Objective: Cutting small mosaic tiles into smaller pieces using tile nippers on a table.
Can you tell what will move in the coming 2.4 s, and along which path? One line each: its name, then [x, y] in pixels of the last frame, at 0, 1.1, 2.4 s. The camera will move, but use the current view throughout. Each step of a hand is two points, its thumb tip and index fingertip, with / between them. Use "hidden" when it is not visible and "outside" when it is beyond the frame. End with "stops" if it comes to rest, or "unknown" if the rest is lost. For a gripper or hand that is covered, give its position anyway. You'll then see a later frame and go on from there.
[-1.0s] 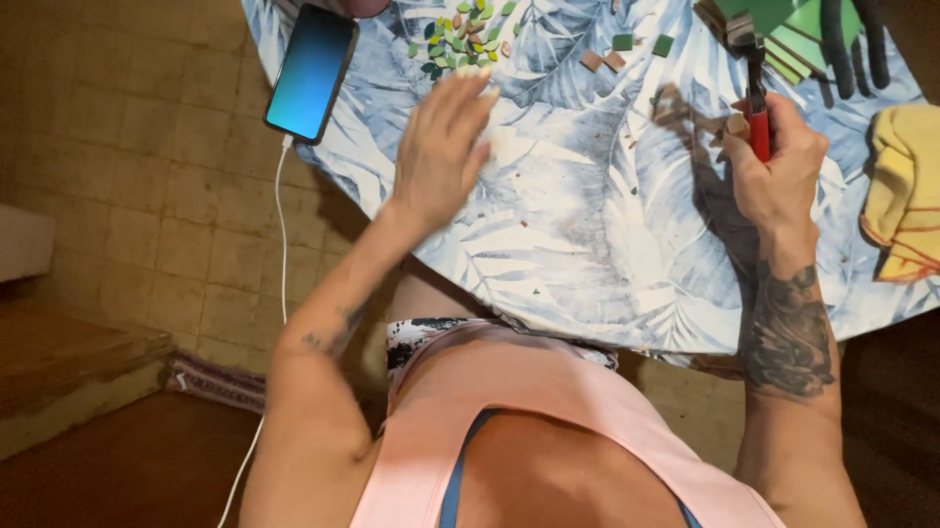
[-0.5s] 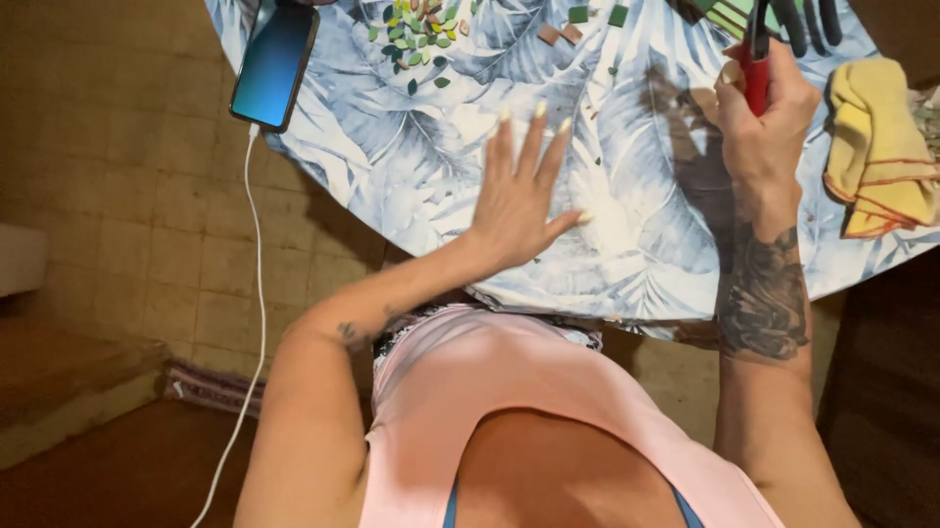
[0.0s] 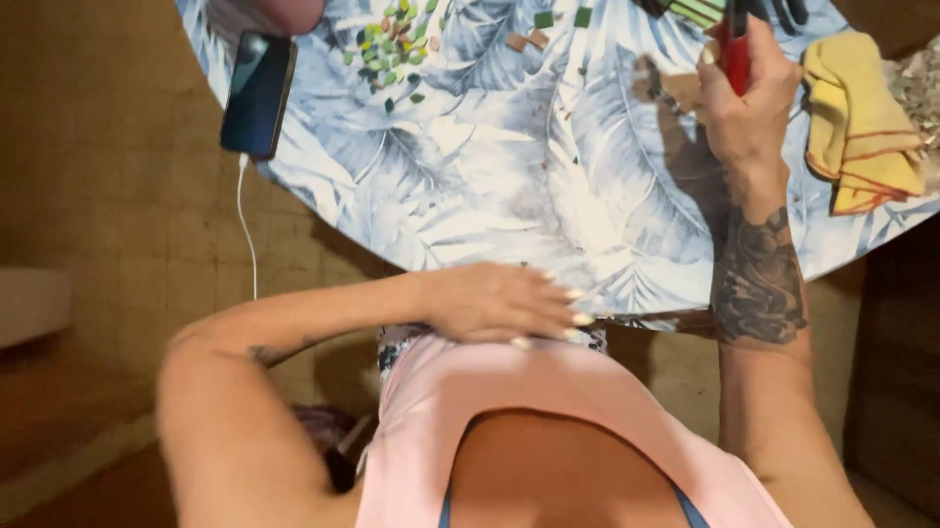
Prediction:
red-handled tile nippers: [736, 29] [701, 27] [617, 37]
small green square tile: [543, 19] [543, 19] [515, 15]
left hand: [524, 338]/[568, 325] [541, 40]/[517, 24] [514, 41]/outside
right hand: [706, 64]/[709, 44] [678, 65]/[677, 51] [625, 71]/[628, 41]

